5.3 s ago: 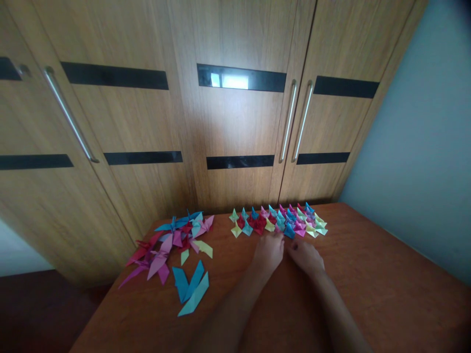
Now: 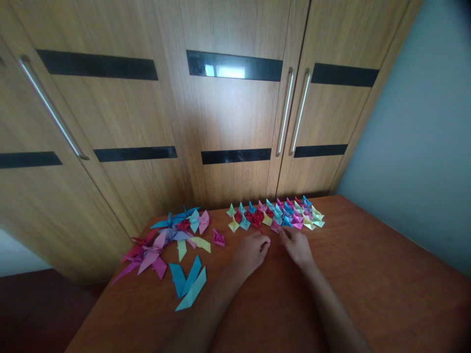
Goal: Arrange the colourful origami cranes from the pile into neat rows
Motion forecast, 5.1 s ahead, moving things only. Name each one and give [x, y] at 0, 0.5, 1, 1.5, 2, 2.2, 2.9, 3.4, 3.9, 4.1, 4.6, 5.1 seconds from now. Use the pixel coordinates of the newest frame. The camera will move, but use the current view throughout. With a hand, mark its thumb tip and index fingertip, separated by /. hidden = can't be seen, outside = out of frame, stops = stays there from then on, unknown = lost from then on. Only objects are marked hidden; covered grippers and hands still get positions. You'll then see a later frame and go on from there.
magenta origami boat: [219, 239] [219, 239] [219, 239] [219, 239] [221, 241] [229, 245] [243, 258] [249, 238] [255, 234] stops
left hand: [267, 245]/[272, 248] [270, 235]/[273, 238] [260, 237]/[265, 237] [207, 237]/[215, 229] [213, 240]/[218, 243] [218, 247]/[224, 247] [236, 262]/[240, 257] [245, 246]/[249, 244] [255, 238]/[256, 241] [255, 239]/[257, 241] [236, 248]/[241, 244] [193, 289]/[197, 273]
right hand: [280, 230]/[276, 231] [281, 229]/[279, 232] [280, 230]/[278, 233] [252, 253]/[251, 260] [251, 253]/[251, 261] [248, 255]/[245, 251] [253, 247]/[251, 253] [260, 250]/[260, 259] [261, 250]/[260, 258] [261, 251]/[259, 257] [260, 251]/[262, 260] [252, 259]/[252, 266]

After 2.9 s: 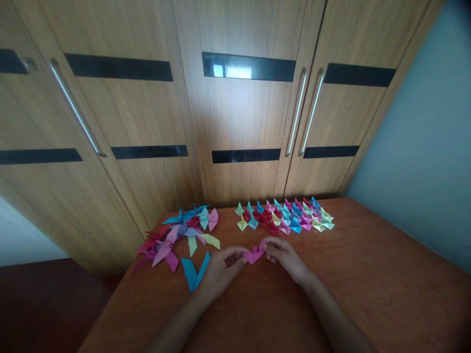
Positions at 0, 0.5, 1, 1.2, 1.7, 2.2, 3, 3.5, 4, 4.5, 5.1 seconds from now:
magenta origami boat: [254, 255] [259, 236] [264, 233] stops
red origami boat: [193, 223] [193, 223] [193, 223] [193, 223] [193, 223] [193, 223] [193, 223] [193, 223] [193, 224] [238, 248] [251, 264]
left hand: [247, 259]/[251, 254] [255, 244]/[259, 242] [264, 236]/[265, 239] [264, 237]/[266, 239] [245, 245]/[250, 242] [205, 282]/[208, 267] [184, 255]/[190, 245] [194, 226]/[193, 222] [190, 220]/[190, 224] [226, 249]/[231, 248] [244, 270]/[249, 266]
right hand: [263, 245]/[261, 251] [269, 249]/[269, 257] [270, 249]/[269, 256] [270, 249]/[268, 256] [270, 249]/[271, 258] [261, 257]/[261, 264] [260, 255]/[262, 264] [261, 256]/[261, 263] [261, 255]/[260, 262] [257, 249]/[253, 249] [257, 250]/[256, 256]

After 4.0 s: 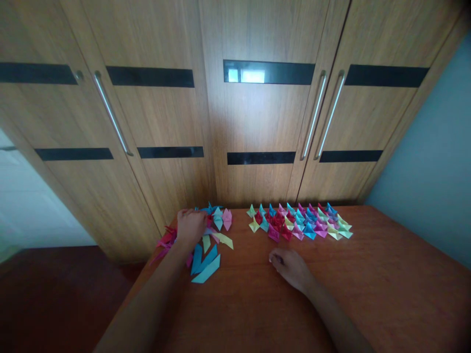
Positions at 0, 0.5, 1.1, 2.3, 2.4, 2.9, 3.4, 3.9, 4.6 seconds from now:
red origami boat: [208, 222] [251, 248] [264, 265] [263, 233] stops
left hand: [205, 217]/[205, 221] [239, 247]/[244, 247] [257, 270]/[262, 267] [264, 240]/[266, 241] [264, 240]/[266, 241] [251, 254]/[256, 249] [229, 275]/[237, 275] [231, 233]/[231, 225] [227, 209]/[228, 204]
right hand: [273, 257]/[272, 264] [270, 250]/[266, 250] [270, 251]/[268, 257] [273, 259]/[271, 264] [273, 259]/[272, 264] [273, 259]/[271, 264] [270, 258]/[269, 263] [265, 259]/[264, 263] [266, 259]/[264, 262]

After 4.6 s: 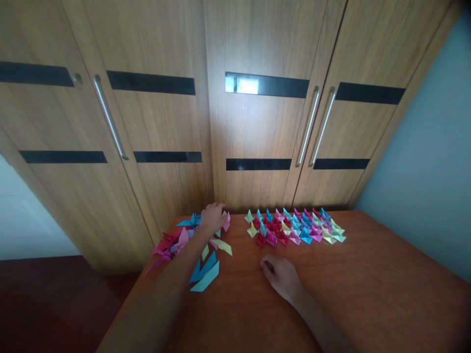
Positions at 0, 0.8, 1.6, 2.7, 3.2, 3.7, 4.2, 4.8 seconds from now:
light pink origami crane: [225, 221] [242, 244] [252, 270] [252, 264] [253, 263] [261, 257] [263, 254] [263, 253]
left hand: [226, 215]/[227, 209] [242, 239]/[247, 242] [250, 275]/[250, 277] [240, 265]/[239, 271] [245, 265]/[244, 275] [247, 269]/[247, 276] [248, 272]/[249, 278] [248, 273]/[249, 279]
right hand: [265, 264]/[263, 268] [265, 255]/[262, 264] [258, 260]/[259, 265] [267, 258]/[271, 270] [261, 271]/[262, 275] [269, 259]/[269, 264] [270, 254]/[272, 259] [269, 255]/[272, 259]

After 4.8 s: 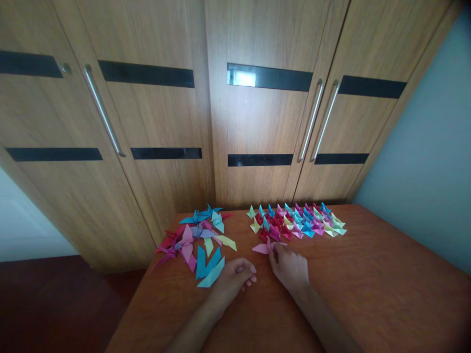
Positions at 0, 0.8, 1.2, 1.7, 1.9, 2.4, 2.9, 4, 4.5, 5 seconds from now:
light pink origami crane: [187, 242] [187, 242] [187, 242] [187, 242] [188, 239] [218, 244] [259, 280] [257, 268] [260, 272] [260, 261]
left hand: [254, 268]/[255, 273] [254, 269]/[255, 274] [252, 264]/[253, 269] [187, 238]/[187, 232] [184, 243]/[186, 238] [212, 244]/[215, 244] [255, 274]/[258, 263] [255, 269]/[256, 277] [250, 272]/[251, 278] [249, 263]/[249, 276]
right hand: [273, 249]/[276, 253] [274, 251]/[277, 254] [269, 260]/[270, 267] [259, 273]/[264, 283] [259, 273]/[264, 283] [259, 269]/[262, 280] [261, 266]/[264, 274] [263, 267]/[261, 266] [273, 263]/[274, 273] [284, 247]/[287, 263]

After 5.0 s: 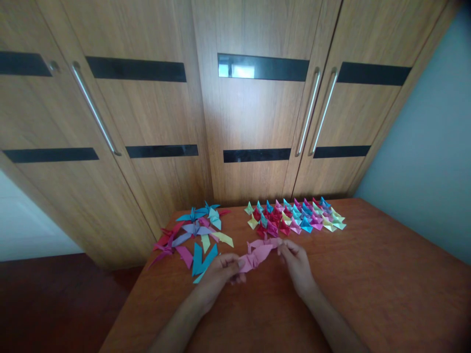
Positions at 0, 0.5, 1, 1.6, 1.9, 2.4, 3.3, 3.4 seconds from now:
light pink origami crane: [255, 258] [255, 257] [296, 236] [290, 239] stops
left hand: [243, 260]/[244, 272] [248, 262]/[250, 273] [250, 267]/[252, 274] [251, 269]/[253, 276] [252, 270]/[254, 276] [252, 270]/[253, 276] [160, 251]/[158, 251] [163, 254]/[161, 255]
right hand: [280, 243]/[283, 259] [260, 266]/[262, 272] [302, 244]/[303, 244] [295, 245]/[296, 248] [296, 245]/[297, 247] [296, 244]/[299, 246] [268, 264]/[273, 276] [267, 265]/[273, 275]

